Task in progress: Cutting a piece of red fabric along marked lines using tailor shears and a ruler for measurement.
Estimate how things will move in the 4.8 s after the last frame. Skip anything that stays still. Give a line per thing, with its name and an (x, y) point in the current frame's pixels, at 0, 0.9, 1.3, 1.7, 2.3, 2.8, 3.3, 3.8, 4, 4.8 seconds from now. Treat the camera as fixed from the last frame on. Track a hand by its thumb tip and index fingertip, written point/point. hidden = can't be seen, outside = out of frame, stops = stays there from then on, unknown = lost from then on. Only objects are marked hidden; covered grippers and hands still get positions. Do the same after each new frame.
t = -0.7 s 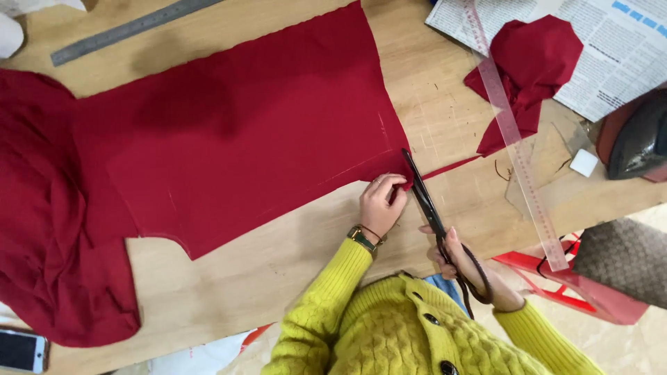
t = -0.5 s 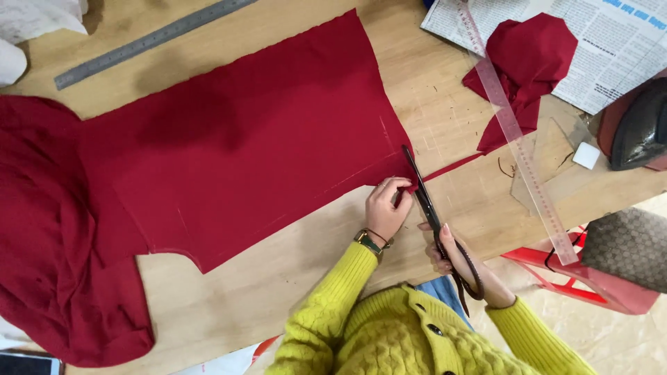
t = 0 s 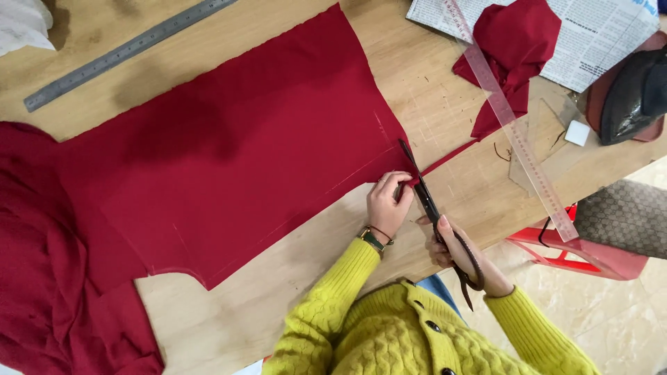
black tailor shears: (432, 210) (426, 197) (419, 181) (419, 182) (414, 168) (414, 167) (408, 160) (413, 158) (405, 148) (403, 145)
right hand: (438, 208)/(429, 235) (429, 195)/(413, 210) (421, 174)/(418, 211) (413, 183)/(405, 194) (410, 165)/(407, 189) (411, 160)/(411, 187) (404, 156)/(404, 178) (415, 154)/(410, 179) (409, 139)/(403, 158) (401, 146)/(398, 160)

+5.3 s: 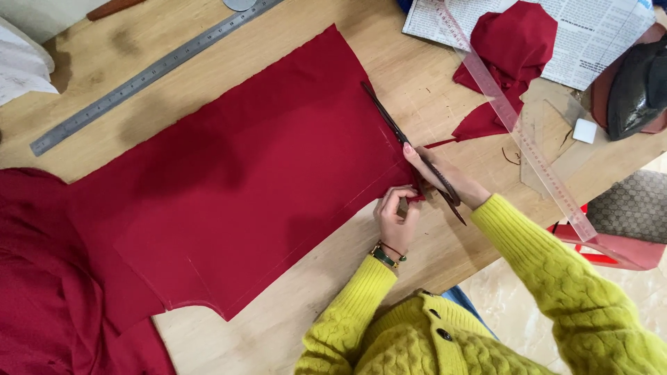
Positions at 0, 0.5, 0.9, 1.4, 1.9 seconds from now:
black tailor shears: (407, 146) (406, 143) (405, 142) (462, 180) (508, 173)
left hand: (413, 202)/(414, 198) (413, 201)/(413, 199) (413, 201)/(413, 199) (419, 200)/(422, 193) (439, 196)/(438, 193)
right hand: (406, 144)/(406, 164) (403, 142)/(406, 162) (398, 147)/(405, 168) (465, 180)/(472, 202) (520, 172)/(497, 193)

